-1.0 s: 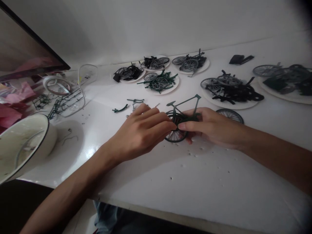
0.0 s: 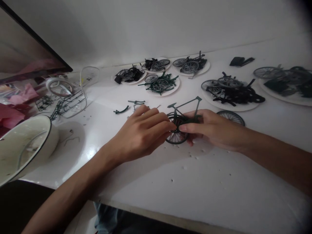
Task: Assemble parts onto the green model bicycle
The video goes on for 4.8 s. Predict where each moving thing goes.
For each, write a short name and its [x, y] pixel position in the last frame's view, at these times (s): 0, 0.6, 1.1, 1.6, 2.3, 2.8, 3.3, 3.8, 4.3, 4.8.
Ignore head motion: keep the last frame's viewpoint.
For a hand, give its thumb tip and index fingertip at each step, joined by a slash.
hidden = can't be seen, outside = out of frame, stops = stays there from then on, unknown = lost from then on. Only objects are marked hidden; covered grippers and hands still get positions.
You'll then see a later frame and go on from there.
left hand: [171, 134]/[175, 131] [157, 119]/[162, 116] [169, 133]/[179, 130] [167, 131]/[175, 128] [168, 131]/[174, 128] [168, 131]/[171, 129] [169, 129]/[170, 131] [169, 134]/[174, 133] stops

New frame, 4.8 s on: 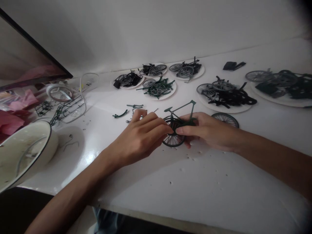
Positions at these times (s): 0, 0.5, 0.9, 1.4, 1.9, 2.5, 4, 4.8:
left hand: [165, 135]/[169, 134] [146, 114]/[149, 111] [157, 107]/[159, 108] [115, 112]/[117, 111] [130, 127]/[128, 132] [129, 125]/[133, 124] [175, 137]/[184, 136] [169, 137]/[178, 137]

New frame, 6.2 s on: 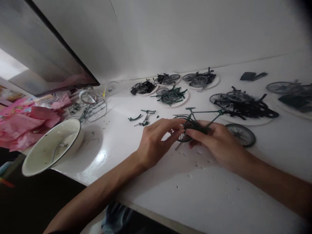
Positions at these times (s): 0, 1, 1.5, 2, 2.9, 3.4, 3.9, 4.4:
left hand: [181, 130]/[185, 125] [175, 128]/[179, 114] [180, 127]/[176, 129] [179, 126]/[174, 128] [189, 137]/[181, 116] [186, 132]/[177, 115] [182, 130]/[187, 124] [181, 129]/[184, 129]

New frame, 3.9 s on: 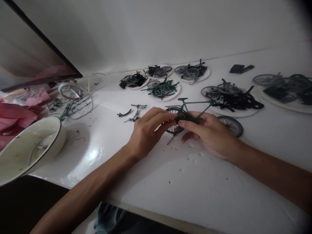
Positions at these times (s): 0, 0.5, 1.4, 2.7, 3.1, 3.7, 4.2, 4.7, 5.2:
green model bicycle: [184, 118] [185, 117] [185, 118] [187, 115] [200, 117] [196, 117] [189, 119] [188, 120] [199, 142]
left hand: [174, 124]/[178, 118] [172, 123]/[175, 123] [174, 127]/[184, 126] [176, 129]/[180, 129] [176, 133]/[177, 128] [175, 131]/[172, 131] [181, 139]/[178, 116] [177, 134]/[179, 116] [173, 142]/[179, 125]
right hand: [178, 121]/[176, 121] [178, 121]/[175, 122] [178, 119]/[175, 120] [179, 120]/[177, 121] [184, 126]/[185, 126] [184, 129]/[186, 131] [181, 126]/[181, 123] [180, 126]/[177, 123] [191, 140]/[179, 128]

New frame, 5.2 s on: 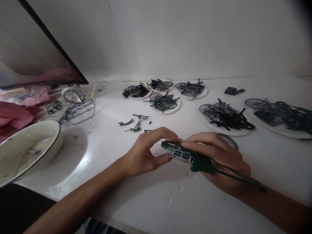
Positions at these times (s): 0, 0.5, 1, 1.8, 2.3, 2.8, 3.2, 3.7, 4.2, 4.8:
green model bicycle: [200, 161] [178, 128] [174, 127] [187, 130] [182, 138] [179, 146] [180, 149] [177, 155] [179, 155] [186, 179]
left hand: [175, 158]/[182, 142] [171, 139]/[165, 132] [161, 133]/[163, 127] [155, 133]/[170, 129] [164, 132]/[167, 124] [169, 140]/[170, 134] [169, 136]/[166, 139] [171, 141]/[163, 145] [169, 146]/[174, 148] [166, 173]/[171, 171]
right hand: [192, 158]/[182, 147] [178, 146]/[185, 126] [188, 136]/[169, 135] [186, 133]/[182, 131] [180, 144]/[176, 142] [178, 152]/[178, 155] [179, 161]/[179, 160] [179, 167]/[186, 167] [181, 168]/[186, 166] [190, 191]/[193, 188]

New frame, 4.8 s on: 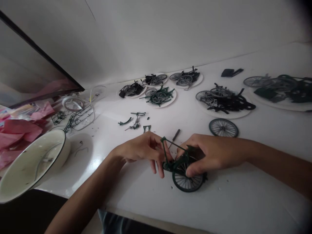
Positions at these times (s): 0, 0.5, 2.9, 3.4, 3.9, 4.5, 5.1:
green model bicycle: [184, 166] [182, 138] [174, 129] [176, 131] [176, 132] [177, 131] [179, 114]
left hand: [165, 163]/[170, 160] [152, 120]/[152, 125] unknown
right hand: [189, 176]/[192, 173] [184, 145]/[177, 143] [181, 121]/[171, 130] [181, 121]/[170, 132] [183, 123]/[172, 135] [182, 128]/[171, 134] [188, 110]/[178, 114]

